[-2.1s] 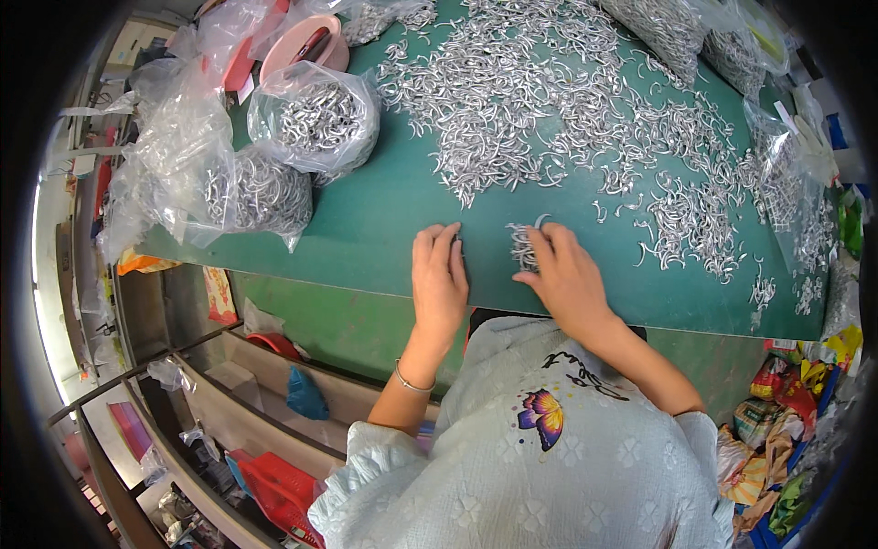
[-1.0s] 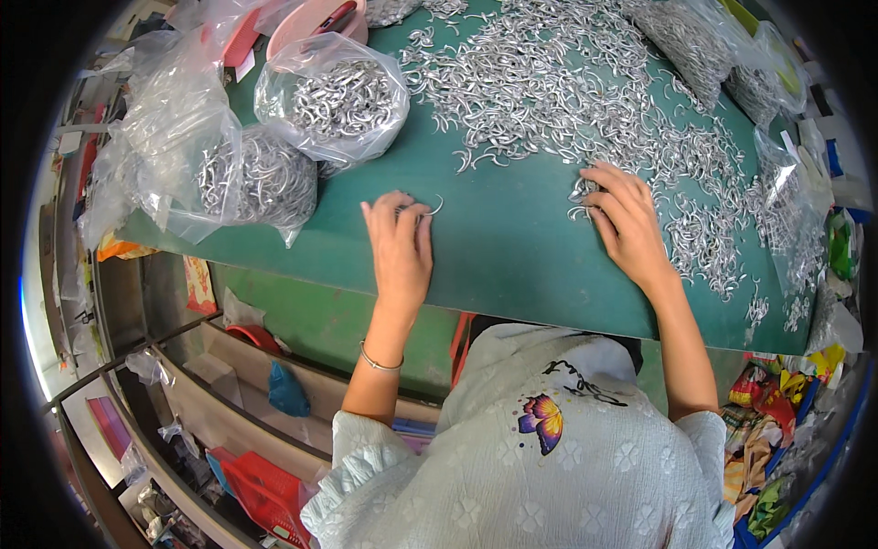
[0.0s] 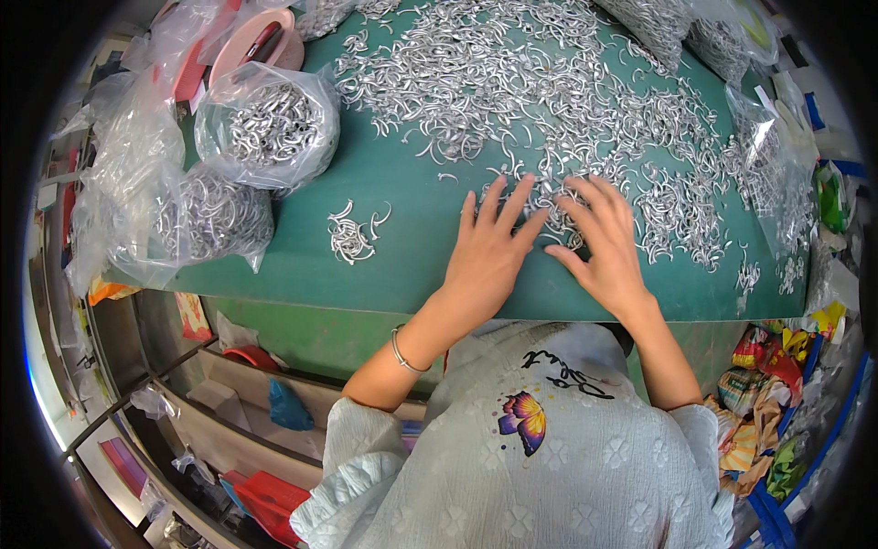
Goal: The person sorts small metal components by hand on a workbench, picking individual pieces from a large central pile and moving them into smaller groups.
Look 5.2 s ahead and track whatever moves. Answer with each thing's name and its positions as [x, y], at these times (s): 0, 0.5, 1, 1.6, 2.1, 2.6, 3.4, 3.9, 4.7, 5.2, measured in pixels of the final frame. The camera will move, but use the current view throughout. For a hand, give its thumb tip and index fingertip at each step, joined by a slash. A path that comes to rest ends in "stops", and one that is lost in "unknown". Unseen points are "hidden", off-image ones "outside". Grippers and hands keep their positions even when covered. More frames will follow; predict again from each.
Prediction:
single curved silver metal piece: hidden hidden [566, 262] [531, 267] [525, 269] [525, 269] [564, 277] hidden hidden hidden
small silver metal piece: hidden hidden hidden hidden hidden hidden [581, 278] [699, 272] [746, 257] hidden
left hand: [514, 244]/[540, 209] [528, 257]/[547, 228] [544, 275]/[558, 245] [517, 276]/[520, 262] [510, 279]/[510, 268] [512, 273]/[513, 267] [551, 288]/[554, 275] [601, 289]/[616, 262] [587, 256]/[600, 235] [626, 262]/[656, 229]
right hand: [566, 237]/[568, 208] [581, 218]/[588, 202] [569, 267]/[573, 258] [622, 218]/[627, 209] [590, 259]/[591, 242] [585, 258]/[587, 245] [589, 282]/[590, 255] [705, 275]/[704, 267] [737, 249]/[746, 248] [647, 247]/[686, 212]

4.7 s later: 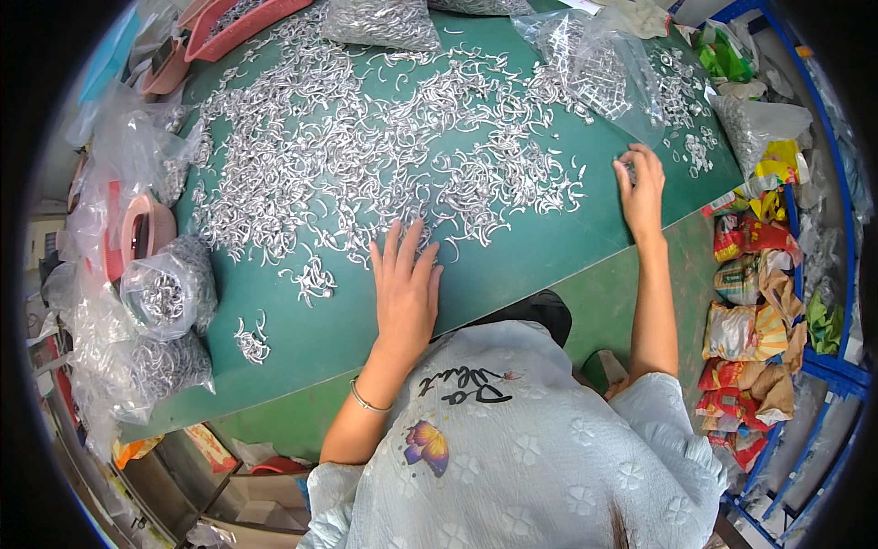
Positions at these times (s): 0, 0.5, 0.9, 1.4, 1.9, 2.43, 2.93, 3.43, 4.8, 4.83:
left hand: [435, 270]/[434, 246] [479, 253]/[484, 208] [424, 261]/[438, 225] [584, 418]/[608, 365] [549, 431]/[548, 383] [550, 415]/[548, 391] [469, 295]/[480, 266] [456, 304]/[478, 261] [442, 319]/[459, 273] [443, 319]/[459, 273]
right hand: [615, 164]/[625, 157] [496, 226]/[514, 170] [524, 173]/[526, 168] [545, 167]/[548, 156] [532, 157]/[526, 153] [484, 283]/[485, 274] [517, 163]/[517, 154] [518, 149]/[520, 139] [499, 152]/[494, 149] [498, 152]/[493, 149]

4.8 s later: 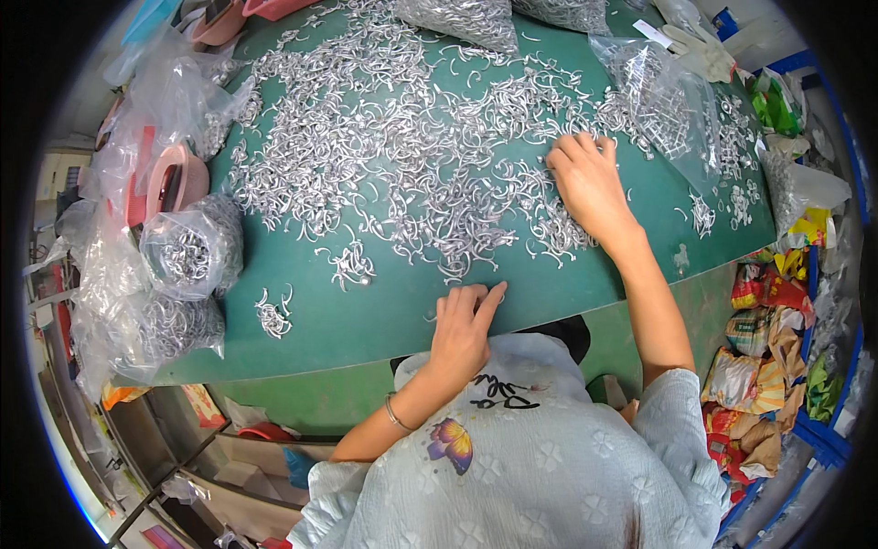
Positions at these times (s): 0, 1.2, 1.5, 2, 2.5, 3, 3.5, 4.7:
left hand: [475, 323]/[501, 282] [479, 323]/[502, 281] [475, 323]/[500, 280] [485, 322]/[492, 279] [454, 265]/[496, 260] [466, 284]/[482, 284] [423, 256]/[415, 237] [414, 254]/[431, 270]
right hand: [558, 168]/[554, 164] [539, 180]/[542, 169] [561, 185]/[563, 174] [565, 182]/[570, 177] [530, 216]/[515, 226] [517, 242]/[515, 218] [546, 242]/[545, 226] [503, 228]/[516, 230]

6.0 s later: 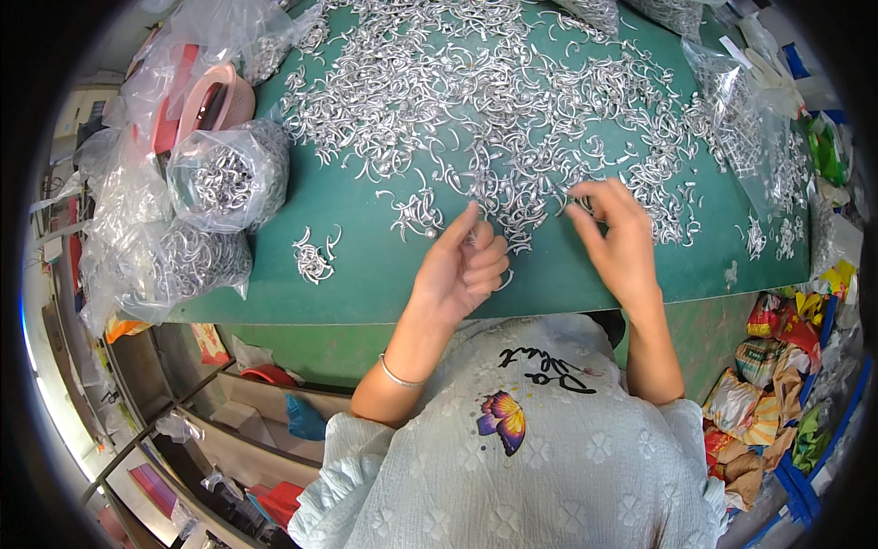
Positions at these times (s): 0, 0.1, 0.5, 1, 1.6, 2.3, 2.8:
handful of curved silver metal pieces: [471, 242] [477, 257] [489, 262] [503, 269] [520, 276] [501, 303] [482, 313]
left hand: [463, 203]/[473, 241] [475, 209]/[498, 241] [511, 246]/[511, 232] [513, 248]/[506, 240] [519, 229]/[548, 256] [503, 256]/[536, 272] [489, 269]/[511, 293]
right hand: [561, 218]/[567, 196] [542, 225]/[548, 202] [552, 229]/[555, 219] [542, 223]/[544, 210] [548, 253]/[546, 243] [536, 297]/[537, 289] [535, 237]/[536, 233]

